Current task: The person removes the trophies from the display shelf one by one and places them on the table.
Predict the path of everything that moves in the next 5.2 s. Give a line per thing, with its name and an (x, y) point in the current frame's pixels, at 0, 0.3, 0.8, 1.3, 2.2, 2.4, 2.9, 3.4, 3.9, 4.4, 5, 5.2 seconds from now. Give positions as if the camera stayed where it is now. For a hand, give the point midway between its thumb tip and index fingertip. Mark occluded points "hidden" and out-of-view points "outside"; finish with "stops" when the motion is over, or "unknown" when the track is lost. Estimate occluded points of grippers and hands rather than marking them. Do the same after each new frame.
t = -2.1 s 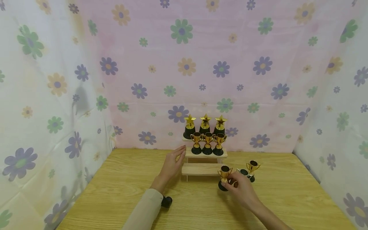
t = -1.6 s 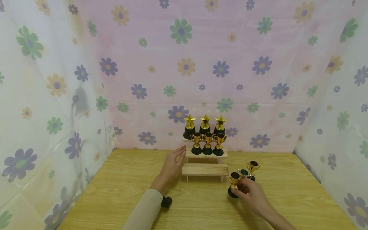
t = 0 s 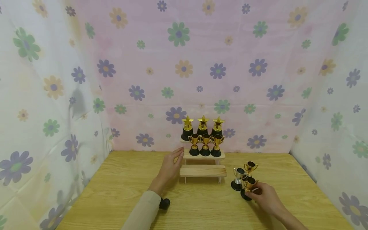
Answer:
right hand: (243, 192) (245, 191) (245, 191) (249, 191) (233, 189) (226, 184) (216, 173) (217, 156) (217, 150) (215, 149) stops

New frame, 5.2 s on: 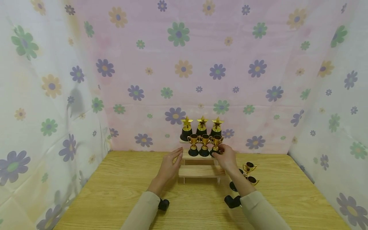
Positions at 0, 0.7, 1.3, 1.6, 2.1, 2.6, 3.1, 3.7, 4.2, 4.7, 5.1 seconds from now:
bronze cup trophy with black base: (216, 146) (216, 146) (216, 147) (216, 148) (215, 153) (209, 159) (201, 167) (194, 173) (188, 178) (183, 183) (180, 185)
right hand: (212, 150) (210, 150) (211, 151) (211, 153) (209, 158) (203, 165) (195, 173) (189, 178) (184, 184) (178, 190) (175, 192)

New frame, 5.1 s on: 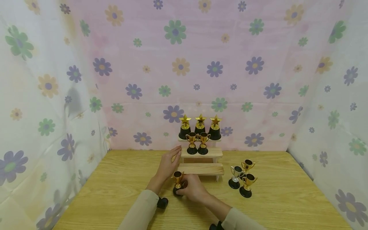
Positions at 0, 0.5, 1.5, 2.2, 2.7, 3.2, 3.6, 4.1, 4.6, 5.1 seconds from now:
right hand: (173, 190) (174, 193) (186, 185) (199, 172) (204, 160) (202, 150) (199, 148) stops

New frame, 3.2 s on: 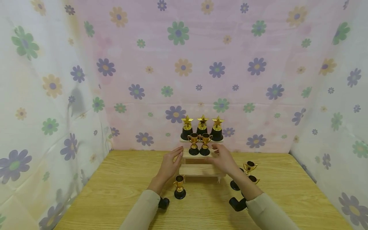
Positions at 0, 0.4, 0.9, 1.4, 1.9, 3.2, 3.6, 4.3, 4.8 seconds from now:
bronze cup trophy with black base: (205, 144) (205, 144) (205, 145) (205, 144) (205, 145) (207, 150) (208, 152) (203, 163) (200, 171)
right hand: (204, 151) (201, 148) (200, 148) (199, 147) (199, 147) (202, 153) (202, 155) (197, 167) (194, 175)

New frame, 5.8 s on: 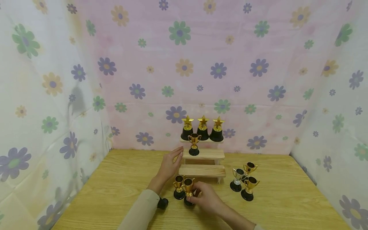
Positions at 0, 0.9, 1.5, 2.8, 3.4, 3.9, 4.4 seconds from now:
bronze cup trophy with black base: (189, 191) (177, 202) (175, 204) stops
right hand: (183, 196) (172, 205) (170, 208) (185, 197) (196, 178) (200, 167) (197, 153)

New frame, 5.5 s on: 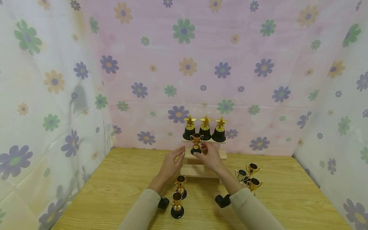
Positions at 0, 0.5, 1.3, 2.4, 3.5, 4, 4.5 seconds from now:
bronze cup trophy with black base: (197, 144) (196, 145) (196, 145) (201, 152) (205, 171) (205, 178) (200, 185)
right hand: (193, 148) (192, 147) (191, 147) (195, 156) (200, 175) (199, 182) (194, 190)

